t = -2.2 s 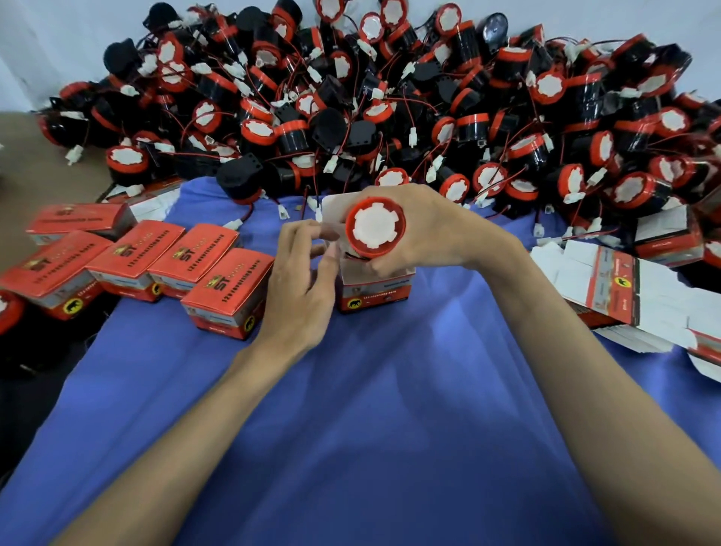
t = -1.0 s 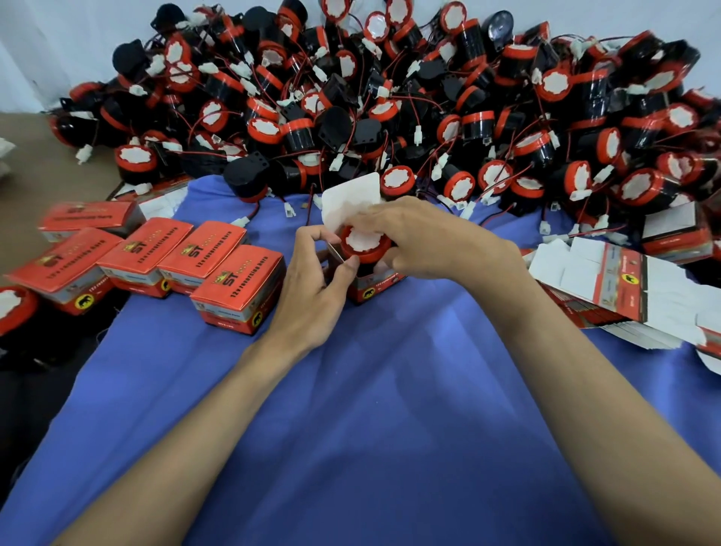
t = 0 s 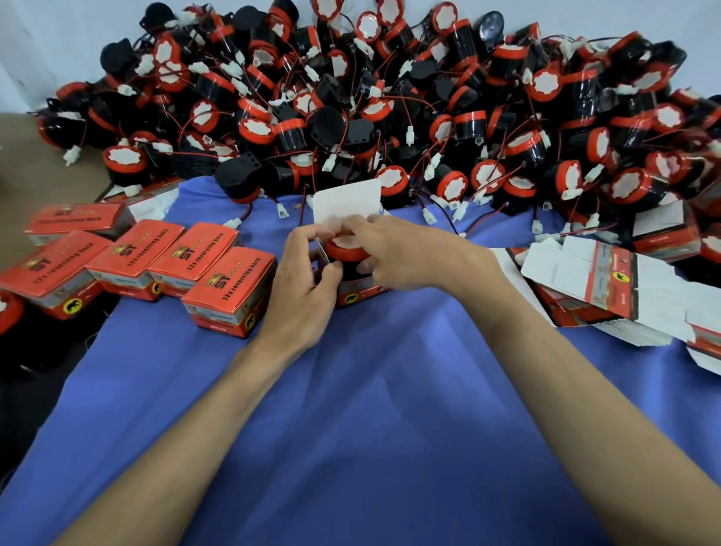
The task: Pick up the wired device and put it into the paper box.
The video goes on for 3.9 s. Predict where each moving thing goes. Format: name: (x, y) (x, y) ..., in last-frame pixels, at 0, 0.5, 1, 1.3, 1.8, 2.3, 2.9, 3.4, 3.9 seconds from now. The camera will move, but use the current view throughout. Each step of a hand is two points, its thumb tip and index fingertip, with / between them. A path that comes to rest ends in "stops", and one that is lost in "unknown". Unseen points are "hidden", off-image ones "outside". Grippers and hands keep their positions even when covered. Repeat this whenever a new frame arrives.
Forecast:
black and red wired buzzer: (349, 249) (346, 251) (359, 260) (366, 261) (365, 250) (354, 269) (358, 264) (391, 172) (372, 147)
red paper box: (355, 279) (355, 280) (370, 286) (373, 282) (372, 275) (368, 289) (372, 285) (370, 275) (368, 276)
left hand: (337, 259)/(339, 231) (334, 260)/(337, 238) (372, 284)/(355, 231) (375, 307)/(352, 228) (373, 299)/(344, 214) (391, 313)/(355, 220) (387, 316)/(356, 224) (387, 306)/(349, 229) (356, 238)/(314, 208)
right hand: (361, 261)/(342, 236) (360, 256)/(336, 225) (352, 279)/(343, 238) (369, 283)/(349, 234) (366, 279)/(341, 229) (345, 280)/(344, 254) (339, 275)/(344, 253) (394, 144)/(369, 158) (368, 74)/(349, 138)

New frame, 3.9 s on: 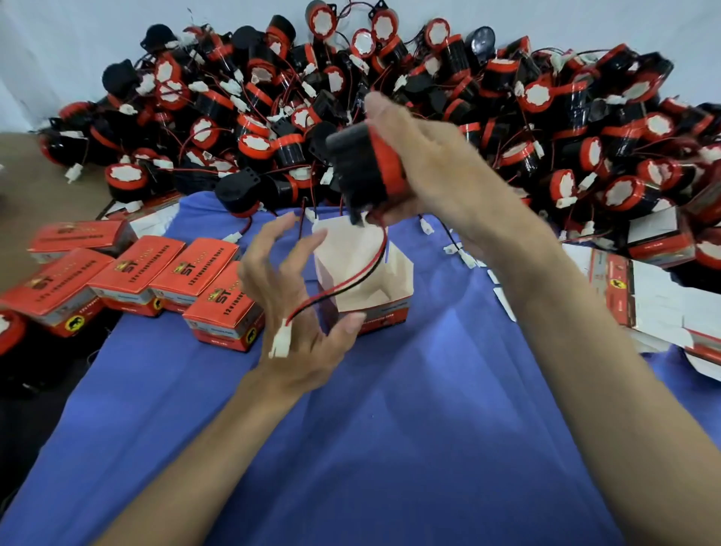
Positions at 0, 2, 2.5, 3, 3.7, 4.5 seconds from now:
black and red wired buzzer: (368, 165) hidden hidden (371, 259) (367, 275) (361, 266)
red paper box: (367, 290) (367, 290) (367, 290) (371, 306) (370, 299) (358, 295)

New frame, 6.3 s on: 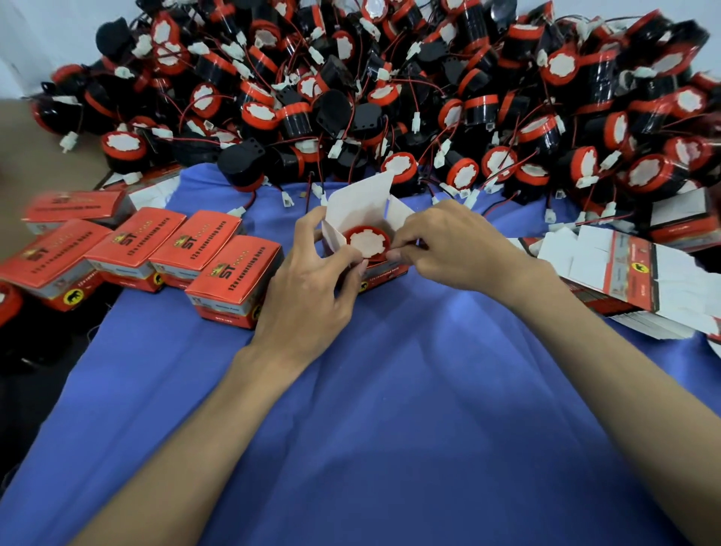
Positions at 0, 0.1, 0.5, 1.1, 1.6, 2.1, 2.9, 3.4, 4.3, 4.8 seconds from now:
red paper box: (370, 261) (369, 263) (369, 260) (373, 266) (384, 271) (378, 286) stops
left hand: (360, 265)/(359, 262) (361, 268)/(361, 262) (362, 275)/(366, 258) (367, 275)/(365, 262) (362, 254)/(358, 207) (354, 278)/(377, 225) (374, 263)/(380, 215) (396, 270)/(343, 250) (373, 273)/(385, 242) (377, 284)/(386, 250)
right hand: (392, 246)/(388, 258) (394, 243)/(395, 257) (387, 242)/(397, 264) (404, 258)/(415, 276) (374, 244)/(374, 254) (412, 257)/(395, 248) (411, 259)/(433, 192) (420, 223)/(408, 244) (399, 263)/(399, 230) (399, 274)/(394, 245)

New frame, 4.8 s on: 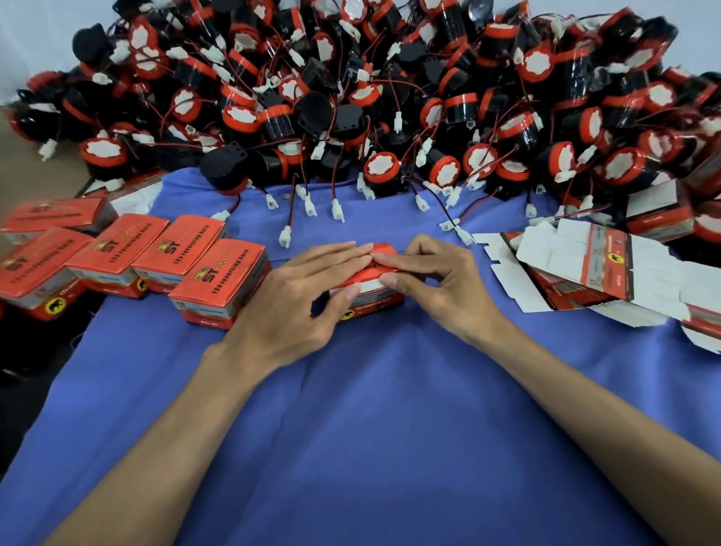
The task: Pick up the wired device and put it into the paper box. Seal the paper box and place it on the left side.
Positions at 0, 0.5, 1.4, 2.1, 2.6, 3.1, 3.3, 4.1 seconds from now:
red paper box: (366, 283) (370, 280) (359, 268) (364, 271) (365, 271) (353, 253) (355, 254) (278, 247)
left hand: (358, 281)/(367, 248) (355, 278)/(366, 249) (354, 281)/(358, 245) (357, 277)/(360, 236) (351, 276)/(359, 253) (345, 266)/(344, 246) (341, 268)/(343, 248) (290, 244)/(279, 231)
right hand: (380, 271)/(375, 242) (378, 270)/(373, 236) (374, 279)/(374, 233) (388, 265)/(380, 255) (381, 272)/(379, 267) (379, 269)/(363, 248) (383, 274)/(367, 260) (563, 268)/(559, 259)

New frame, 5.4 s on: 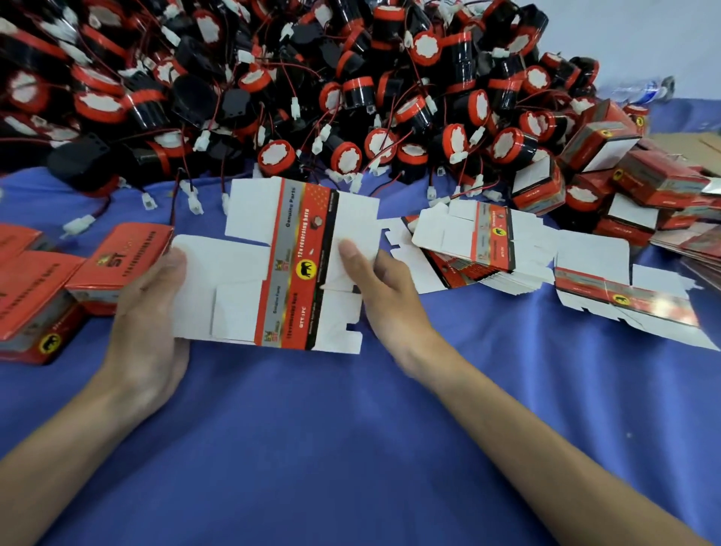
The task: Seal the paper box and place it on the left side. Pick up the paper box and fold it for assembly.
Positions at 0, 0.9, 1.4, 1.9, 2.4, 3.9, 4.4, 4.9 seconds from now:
red paper box with white flaps: (291, 266) (267, 281) (255, 321) (259, 334) (281, 294) (258, 321) (241, 324) (225, 326)
left hand: (182, 247)/(221, 244) (259, 285)/(227, 320) (234, 281)/(248, 305) (171, 257)/(181, 264) (283, 320)/(259, 239) (275, 341)/(266, 260) unknown
right hand: (339, 240)/(317, 248) (327, 238)/(259, 258) (270, 328)/(290, 218) (308, 317)/(259, 256) (319, 304)/(287, 240) (254, 355)/(267, 225) unknown

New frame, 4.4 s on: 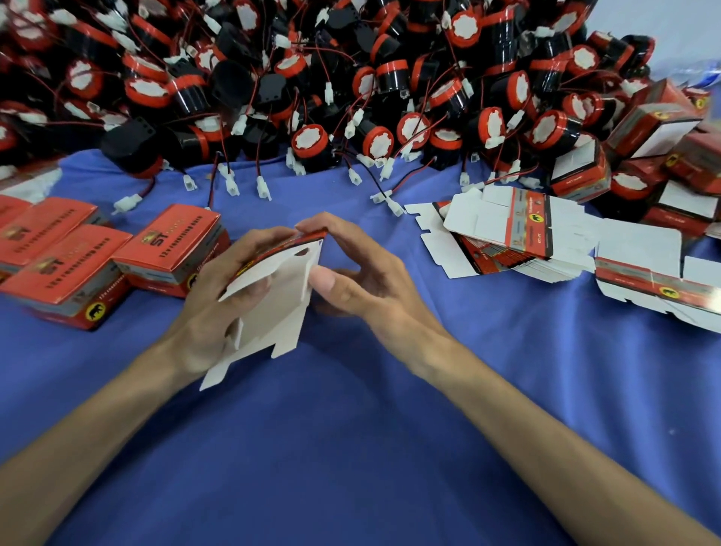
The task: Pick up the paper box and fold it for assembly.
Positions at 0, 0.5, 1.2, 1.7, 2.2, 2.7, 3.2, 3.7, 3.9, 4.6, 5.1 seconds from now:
red paper box with white flaps: (279, 293) (264, 296) (264, 293) (269, 285) (275, 274) (267, 259) (265, 284) (291, 261) (289, 266) (300, 279) (302, 282)

